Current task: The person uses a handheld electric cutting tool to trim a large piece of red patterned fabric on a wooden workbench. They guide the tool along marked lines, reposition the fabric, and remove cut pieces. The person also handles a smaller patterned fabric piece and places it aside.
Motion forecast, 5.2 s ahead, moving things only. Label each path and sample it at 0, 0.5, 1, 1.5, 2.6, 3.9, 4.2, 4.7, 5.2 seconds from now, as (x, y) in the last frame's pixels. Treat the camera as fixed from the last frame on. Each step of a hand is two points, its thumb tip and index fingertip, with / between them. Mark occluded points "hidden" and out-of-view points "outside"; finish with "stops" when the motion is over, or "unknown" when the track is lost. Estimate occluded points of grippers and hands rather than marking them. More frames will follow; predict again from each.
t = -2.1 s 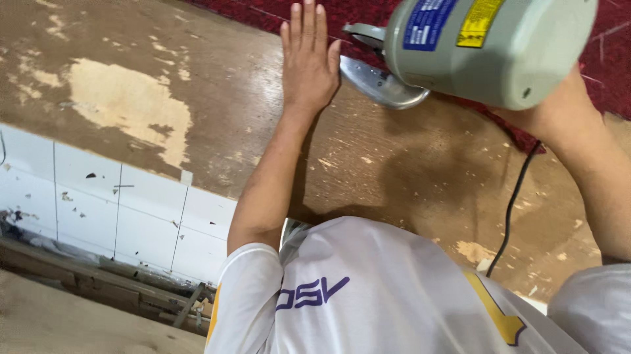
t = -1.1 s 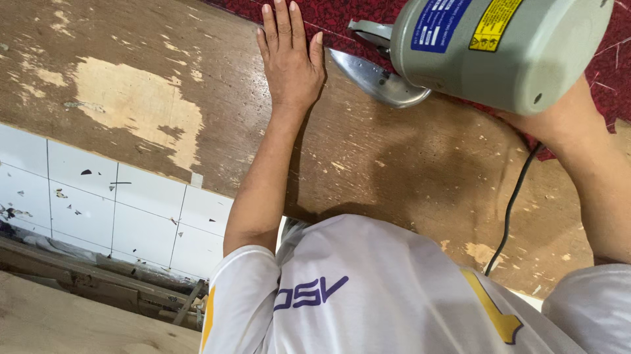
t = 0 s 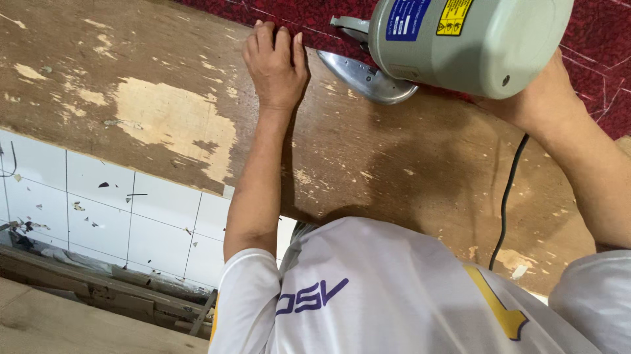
grey electric fabric cutter: (450, 43) (414, 31) (392, 22) (373, 15) outside outside outside outside outside
left hand: (299, 36)/(286, 30) (301, 36)/(289, 30) (299, 42)/(292, 34) (251, 18)/(241, 11) (250, 14)/(239, 9) outside outside outside outside
right hand: (460, 89)/(465, 41) (433, 77)/(434, 26) (412, 59)/(420, 32) (388, 58)/(383, 13) (318, 16)/outside (294, 3)/outside outside outside outside

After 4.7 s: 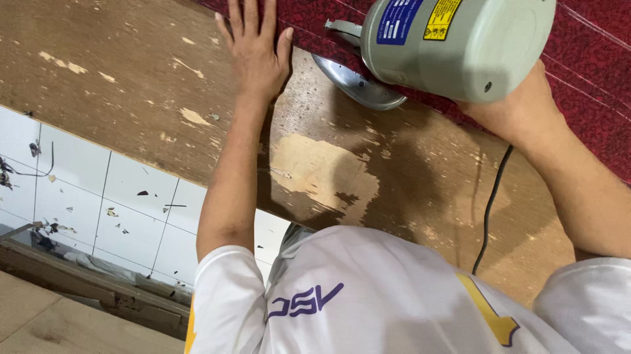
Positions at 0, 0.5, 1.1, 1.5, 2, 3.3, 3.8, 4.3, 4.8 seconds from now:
grey electric fabric cutter: (440, 47) (408, 33) (388, 21) (361, 10) (331, 0) outside outside outside outside
left hand: (287, 29)/outside (294, 34)/(277, 1) (266, 18)/outside (256, 19)/outside (261, 20)/outside outside outside outside outside
right hand: (447, 84)/(457, 65) (414, 73)/(426, 48) (389, 58)/(400, 28) (364, 47)/(373, 9) (339, 38)/outside (318, 24)/outside (327, 29)/outside (291, 17)/outside (272, 10)/outside

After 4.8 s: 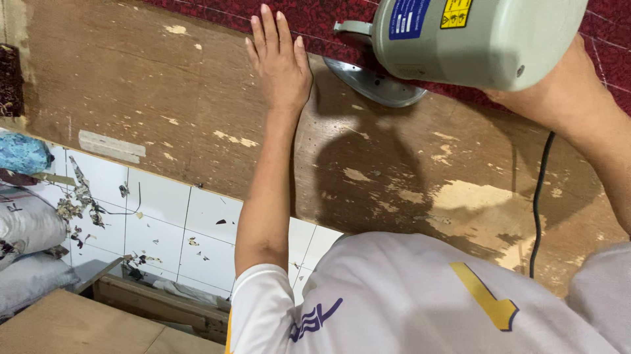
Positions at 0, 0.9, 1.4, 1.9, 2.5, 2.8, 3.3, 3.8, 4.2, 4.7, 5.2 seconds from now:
grey electric fabric cutter: (459, 42) (401, 24) (397, 14) (352, 1) outside (375, 9) (386, 60) (380, 40) (352, 14) (346, 8) outside
left hand: (299, 42)/(280, 16) (301, 43)/(281, 17) (263, 23)/(255, 31) (260, 21)/(251, 20) outside outside outside unknown
right hand: (475, 75)/(477, 40) (416, 56)/(410, 16) (411, 57)/(399, 12) (366, 31)/outside (343, 25)/outside (392, 60)/(394, 7) (414, 87)/(418, 42) (401, 76)/(401, 22) (347, 55)/outside (346, 50)/outside (320, 37)/outside

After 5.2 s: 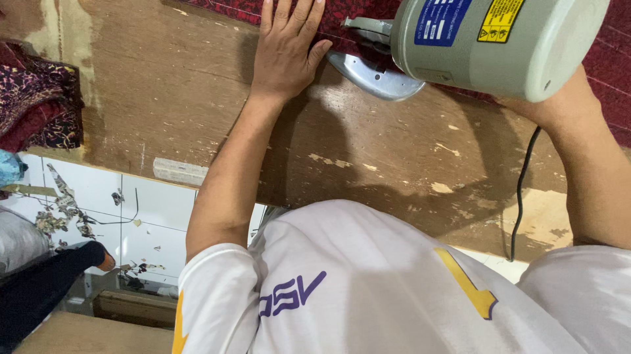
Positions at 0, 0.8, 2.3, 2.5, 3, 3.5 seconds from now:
grey electric fabric cutter: (478, 46) (457, 19) outside outside outside outside
left hand: (333, 41)/outside (289, 14)/outside outside outside outside outside
right hand: (463, 81)/(471, 32) (461, 54)/(462, 34) (394, 11)/outside (382, 11)/outside (355, 1)/outside outside

